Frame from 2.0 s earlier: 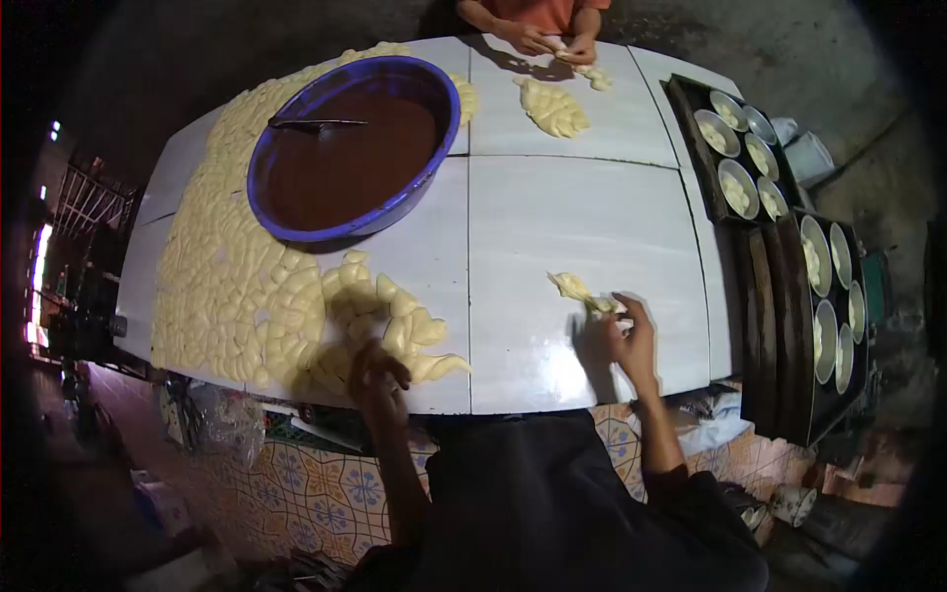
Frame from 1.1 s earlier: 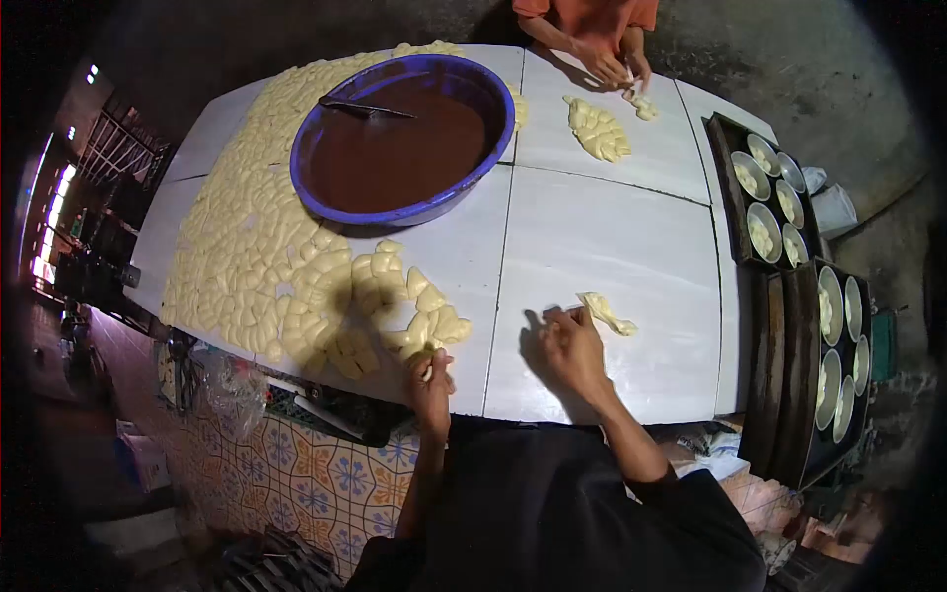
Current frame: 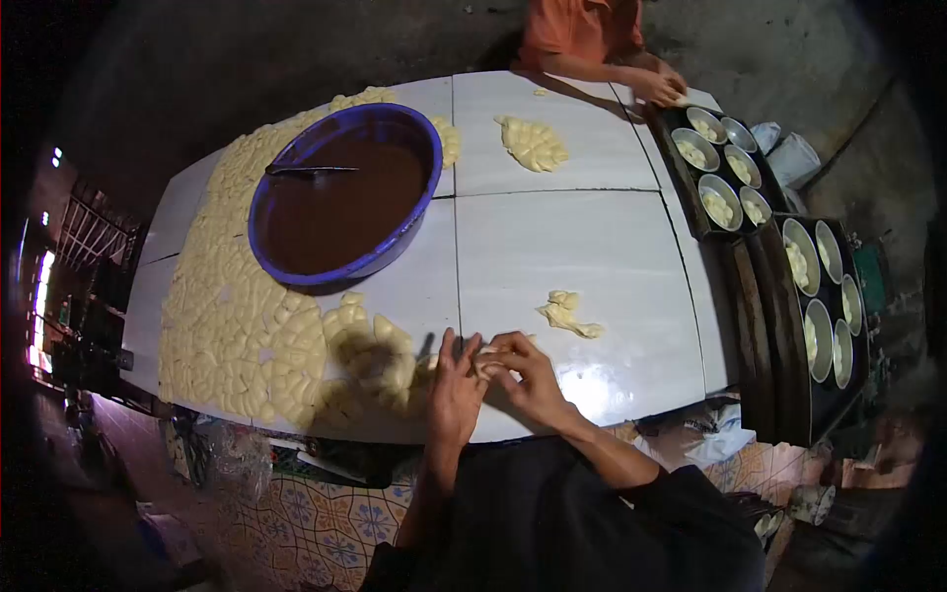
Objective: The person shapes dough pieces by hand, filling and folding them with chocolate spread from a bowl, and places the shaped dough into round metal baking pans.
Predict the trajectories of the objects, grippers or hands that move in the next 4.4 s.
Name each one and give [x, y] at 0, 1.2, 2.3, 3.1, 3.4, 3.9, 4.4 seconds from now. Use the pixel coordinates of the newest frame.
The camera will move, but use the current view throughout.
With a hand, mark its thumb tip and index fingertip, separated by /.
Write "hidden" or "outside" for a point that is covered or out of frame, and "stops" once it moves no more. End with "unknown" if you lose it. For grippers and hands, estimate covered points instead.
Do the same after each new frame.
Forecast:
pale dough piece: [485, 363] [396, 214] [474, 421] hidden hidden hidden hidden
pale dough piece: hidden hidden [522, 348] [417, 372] [409, 367] [351, 206] [417, 310]
left hand: [434, 355]/[459, 326] [384, 179]/[393, 221] [464, 416]/[452, 399] [412, 381]/[407, 352] [412, 382]/[412, 380] [356, 191]/[361, 209] [354, 290]/[411, 289]
right hand: [489, 375]/[480, 351] [475, 310]/[481, 273] [474, 405]/[463, 386] [414, 373]/[416, 353] [398, 364]/[391, 347] [428, 365]/[433, 301] [438, 316]/[422, 310]

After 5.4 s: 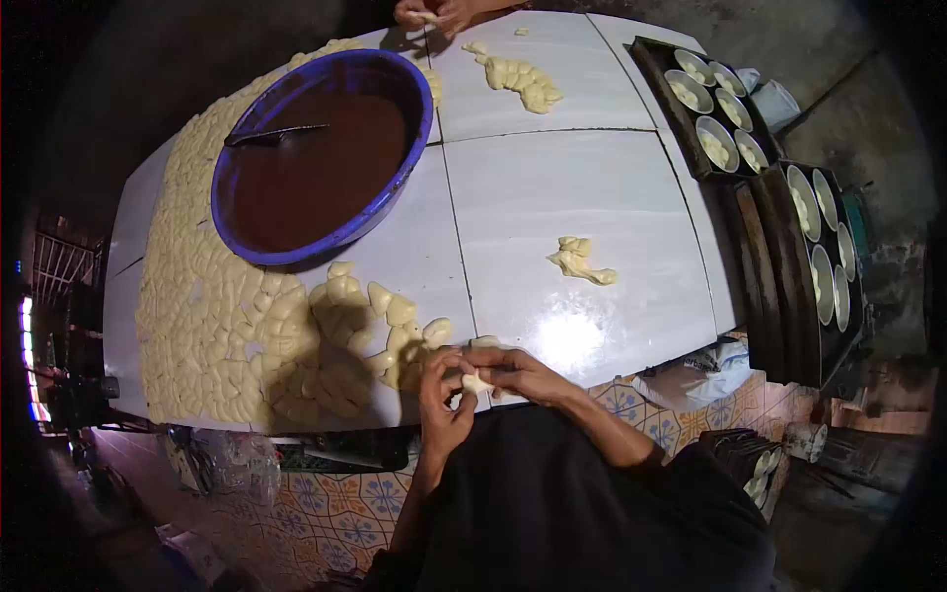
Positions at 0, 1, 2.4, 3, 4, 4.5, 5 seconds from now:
pale dough piece: [476, 383] hidden hidden hidden [483, 327] stops
pale dough piece: [436, 332] [429, 346] [432, 230] [482, 336] hidden hidden hidden
pale dough piece: hidden hidden hidden hidden [377, 293] [481, 319] [461, 335]
left hand: [469, 384]/[454, 346] [415, 362]/[398, 321] [358, 181]/[420, 199] [476, 327]/[475, 321] [386, 325]/[367, 284] [468, 310]/[473, 281] [459, 331]/[454, 321]
right hand: [479, 371]/[464, 356] [435, 351]/[426, 331] [468, 236]/[437, 235] [488, 329]/[480, 313] [388, 317]/[391, 298] [508, 344]/[495, 318] [464, 315]/[457, 301]

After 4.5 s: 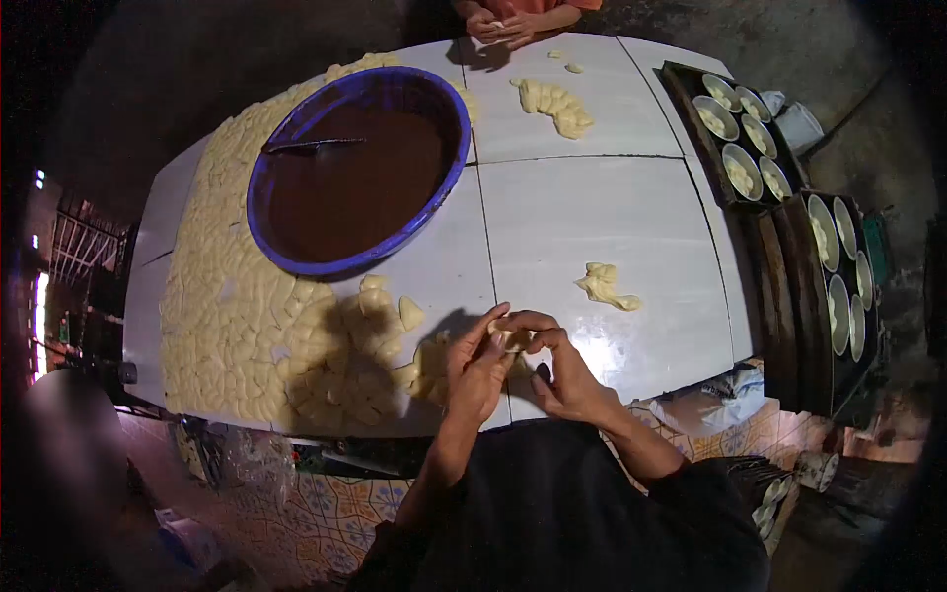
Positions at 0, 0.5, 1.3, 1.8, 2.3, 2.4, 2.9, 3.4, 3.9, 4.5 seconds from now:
pale dough piece: [511, 340] [490, 354] [408, 205] [484, 321] [507, 364] [512, 374] [543, 357] hidden hidden hidden
pale dough piece: [410, 312] [410, 312] [410, 312] [410, 312] [410, 312] [410, 312] [412, 314] [504, 338] [513, 296] [432, 222]
left hand: [498, 331]/[504, 303] [489, 350]/[484, 340] [395, 159]/[405, 201] [485, 329]/[480, 301] [504, 358]/[476, 325] [499, 370]/[476, 327] [417, 317]/[405, 286] [496, 330]/[488, 302] [398, 306]/[506, 272] [431, 203]/[426, 207]
right hand: [534, 365]/[526, 341] [495, 336]/[488, 322] [499, 296]/[511, 248] [499, 337]/[485, 310] [509, 350]/[506, 324] [513, 355]/[505, 328] [551, 362]/[533, 351] [507, 340]/[499, 317] [519, 331]/[502, 251] [500, 276]/[494, 249]

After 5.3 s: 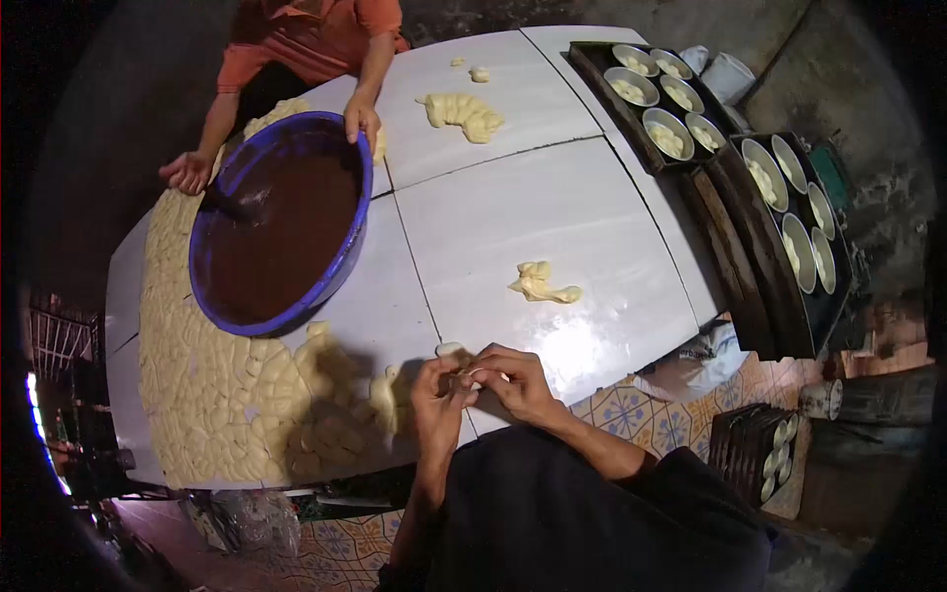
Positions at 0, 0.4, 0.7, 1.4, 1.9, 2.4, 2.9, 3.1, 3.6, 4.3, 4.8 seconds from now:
twisted dough strip: [552, 292] [552, 292] [552, 292] [454, 364] [388, 297] [343, 283] [435, 355] [444, 367] [475, 387] [491, 370] [491, 370]
pale dough piece: [469, 379] [486, 362] [481, 356] stops
pale dough piece: hidden hidden hidden [528, 288] [528, 288] [528, 288] [528, 288] [528, 288] [528, 288] [525, 285] [481, 361]
left hand: [468, 367]/[469, 366] [486, 383]/[465, 342] [497, 376]/[491, 346] [441, 370]/[443, 357] [263, 363]/[354, 277] [292, 254]/[333, 251] [425, 371]/[414, 342] [432, 368]/[437, 363] [470, 382]/[429, 339] [430, 354]/[427, 343] [514, 391]/[462, 308]
right hand: [476, 374]/[465, 367] [490, 370]/[470, 338] [548, 301]/[561, 273] [451, 366]/[439, 349] [414, 378]/[396, 294] [407, 306]/[402, 276] [436, 358]/[417, 346] [448, 365]/[439, 353] [464, 378]/[445, 353] [516, 310]/[500, 279] [499, 360]/[477, 336]

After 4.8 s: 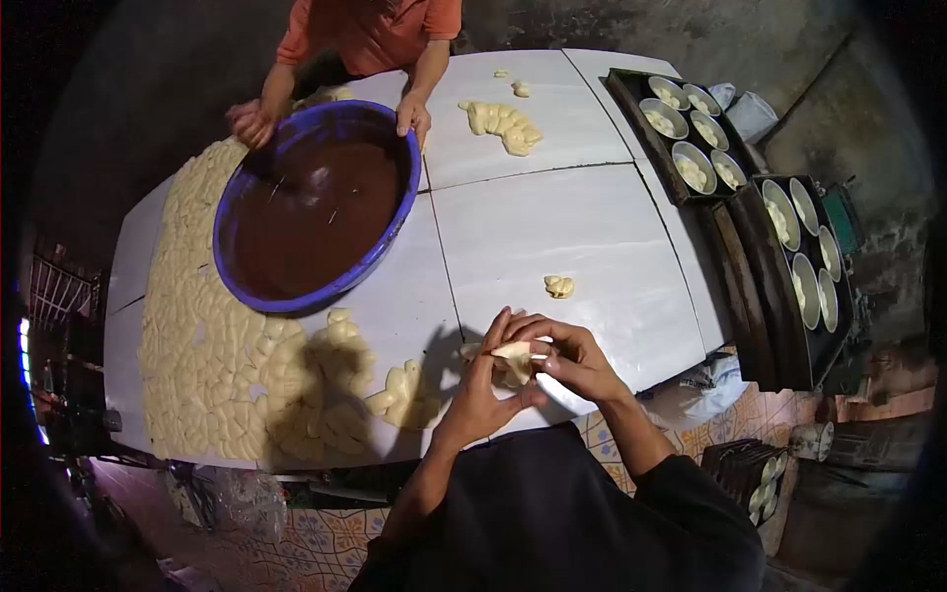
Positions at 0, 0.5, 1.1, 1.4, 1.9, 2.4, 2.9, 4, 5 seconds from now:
pale dough piece: [513, 360] [480, 360] [369, 244] [427, 284] [478, 356] [536, 393] [546, 365] stops
pale dough piece: [559, 286] [559, 286] [559, 286] [559, 286] [559, 286] [559, 286] [557, 284] [352, 247] [480, 362]
left hand: [545, 390]/[504, 307] [479, 369]/[470, 361] [373, 205]/[367, 240] [351, 240]/[414, 247] [468, 355]/[467, 339] [541, 389]/[531, 355] [465, 360]/[462, 348] [359, 209]/[353, 228] [480, 351]/[481, 350]
right hand: [537, 359]/[518, 334] [502, 322]/[471, 311] [441, 328]/[444, 259] [450, 287]/[437, 264] [491, 347]/[483, 332] [537, 392]/[523, 361] [559, 296]/[555, 275] [445, 318]/[434, 260] [488, 358]/[480, 350]

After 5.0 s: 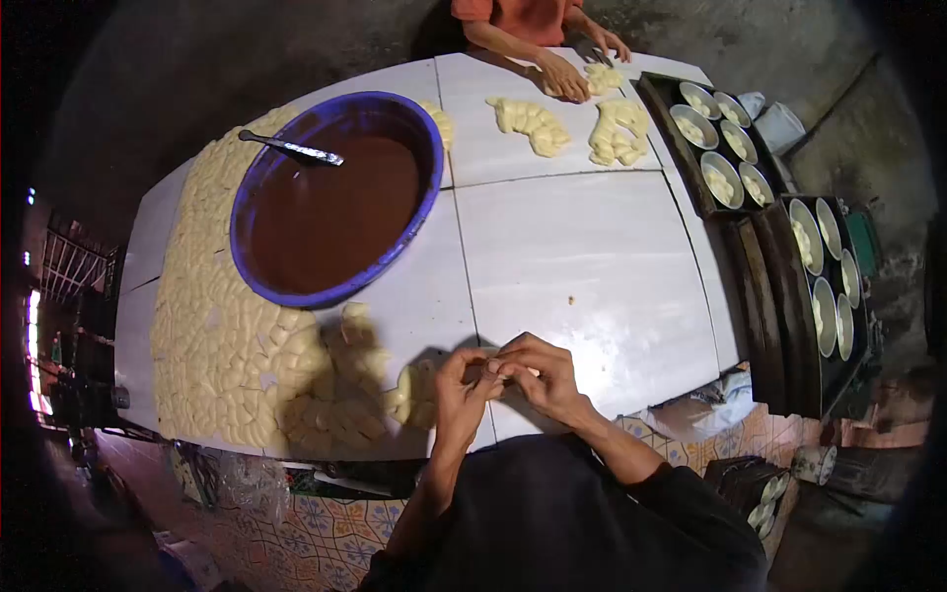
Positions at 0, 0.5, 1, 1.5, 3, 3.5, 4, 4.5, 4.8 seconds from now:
pale dough piece: [494, 370] [561, 364] [557, 357] stops
small dough lump: hidden [422, 380] [406, 381] [544, 318] [511, 316] stops
long tapered dough clump: hidden hidden hidden [397, 396] [572, 298] stops
pale dough piece: hidden hidden hidden [436, 414] [437, 419] [406, 409] [531, 408] [491, 390] [467, 377]
left hand: [495, 360]/[497, 358] [501, 365]/[485, 334] [439, 404]/[394, 372] [454, 416]/[394, 374] [450, 417]/[432, 402] [395, 415]/[390, 389] [365, 412]/[354, 400] [470, 387]/[466, 348] [466, 381]/[456, 360]
right hand: [503, 368]/[495, 359] [557, 371]/[546, 344] [423, 383]/[412, 359] [551, 300]/[543, 284] [588, 316]/[594, 285] [563, 355]/[568, 338] [538, 404]/[522, 394] [497, 401]/[488, 366] [466, 372]/[461, 345]

